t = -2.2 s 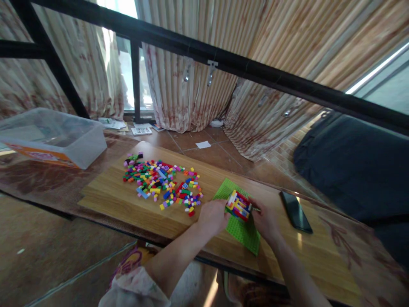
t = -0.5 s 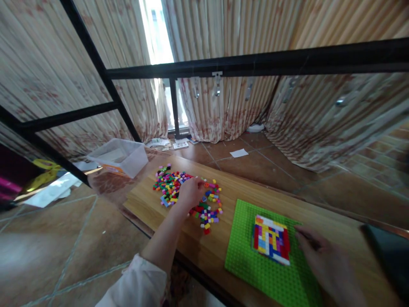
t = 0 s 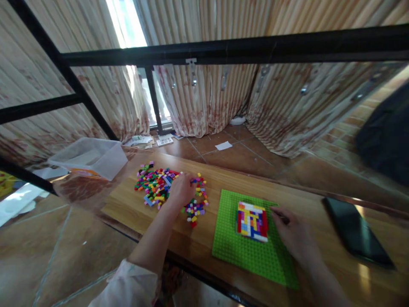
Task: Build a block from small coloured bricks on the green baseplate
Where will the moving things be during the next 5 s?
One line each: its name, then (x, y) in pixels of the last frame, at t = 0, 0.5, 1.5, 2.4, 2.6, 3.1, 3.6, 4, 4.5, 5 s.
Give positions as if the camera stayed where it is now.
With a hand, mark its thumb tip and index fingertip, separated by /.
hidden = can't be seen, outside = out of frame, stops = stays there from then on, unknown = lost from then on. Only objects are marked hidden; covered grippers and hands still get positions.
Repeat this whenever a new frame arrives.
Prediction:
small dark blue brick: hidden (248, 206) (263, 214) (262, 218) (262, 220) hidden hidden hidden hidden hidden
left hand: (194, 184)/(198, 181) (247, 209)/(255, 204) (257, 215)/(265, 215) (258, 221)/(261, 222) (258, 222)/(260, 222) (258, 221)/(260, 221) (233, 200)/(238, 200) (192, 181)/(196, 180) (185, 180)/(190, 174) (197, 181)/(197, 181)
right hand: (273, 213)/(269, 210) (276, 210)/(270, 206) (264, 219)/(260, 211) (266, 211)/(265, 207) (263, 213)/(263, 207) (263, 212)/(260, 210) (275, 207)/(268, 209) (272, 212)/(267, 211) (270, 214)/(265, 214) (269, 215)/(264, 214)

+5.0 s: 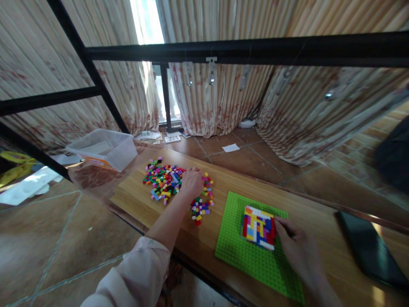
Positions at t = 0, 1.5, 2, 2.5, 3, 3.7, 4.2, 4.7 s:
left hand: (203, 180)/(203, 180) (252, 210)/(255, 204) (259, 213)/(260, 208) (259, 214)/(262, 211) (244, 198)/(248, 196) (186, 173)/(190, 170) (171, 180)/(174, 175) (180, 181)/(178, 180)
right hand: (275, 221)/(270, 220) (265, 217)/(265, 213) (269, 215)/(268, 210) (265, 213)/(264, 209) (282, 213)/(274, 213) (277, 218)/(272, 218) (275, 219)/(271, 219) (274, 217)/(269, 215)

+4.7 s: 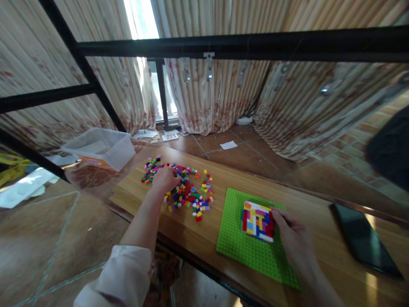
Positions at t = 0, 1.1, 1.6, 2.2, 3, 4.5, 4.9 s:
light blue brick: hidden hidden hidden (204, 183) (219, 185) (250, 210) (250, 210)
left hand: (179, 179)/(177, 178) (204, 191)/(203, 189) (205, 191)/(202, 190) (203, 187)/(199, 190) (218, 188)/(215, 188) (243, 206)/(246, 206) (245, 206)/(246, 204)

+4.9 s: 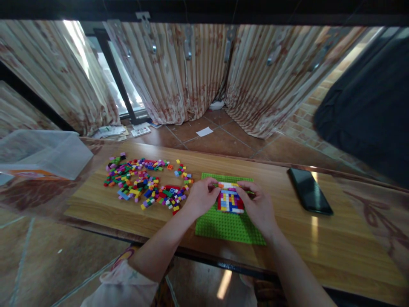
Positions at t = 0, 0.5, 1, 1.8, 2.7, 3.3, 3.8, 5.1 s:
left hand: (218, 188)/(220, 186) (215, 185)/(220, 186) (221, 185)/(221, 186) (222, 186)/(221, 187) (186, 171)/(190, 171) (141, 169)/(146, 166) (150, 169)/(155, 165) (195, 173)/(196, 169)
right hand: (238, 187)/(236, 185) (236, 187)/(234, 185) (235, 186)/(234, 185) (234, 186)/(232, 185) (248, 185)/(242, 187) (243, 189)/(241, 189) (242, 188)/(239, 187) (248, 184)/(242, 183)

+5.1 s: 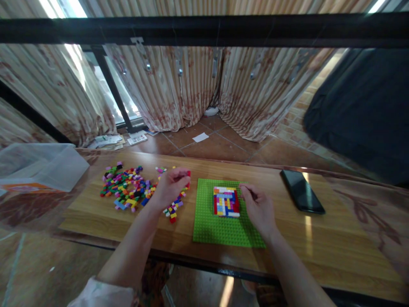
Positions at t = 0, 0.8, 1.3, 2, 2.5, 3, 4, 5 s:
small red brick: (189, 173) (228, 203) (216, 209) hidden hidden hidden hidden hidden
left hand: (191, 179)/(191, 176) (234, 207)/(232, 200) (219, 201)/(223, 201) (223, 211)/(232, 210) (223, 213)/(233, 209) (224, 214)/(233, 208) (195, 184)/(199, 184) (164, 198)/(172, 197)
right hand: (242, 187)/(237, 187) (227, 219)/(224, 198) (234, 214)/(230, 198) (233, 214)/(231, 199) (233, 213)/(231, 199) (233, 214)/(231, 200) (231, 206)/(234, 191) (238, 198)/(236, 195)

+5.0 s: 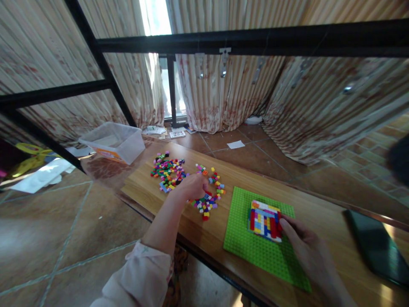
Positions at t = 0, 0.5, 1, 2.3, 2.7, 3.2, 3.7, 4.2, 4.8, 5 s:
pink and light blue brick piece: hidden hidden (214, 176) (280, 223) (272, 212) (269, 212) stops
small green brick: hidden hidden hidden hidden (302, 226) (289, 226) (280, 221) hidden hidden hidden
left hand: (200, 193)/(206, 194) (204, 183)/(209, 182) (215, 180)/(219, 179) (278, 230)/(287, 228) (265, 216)/(273, 213) (262, 215)/(268, 211) (263, 216)/(270, 214) (263, 216)/(270, 213) (261, 214)/(267, 211) (260, 213)/(265, 210)
right hand: (281, 220)/(275, 215) (281, 221)/(275, 216) (284, 219)/(279, 215) (285, 227)/(279, 219) (300, 227)/(297, 221) (290, 227)/(285, 222) (281, 223)/(277, 220) stops

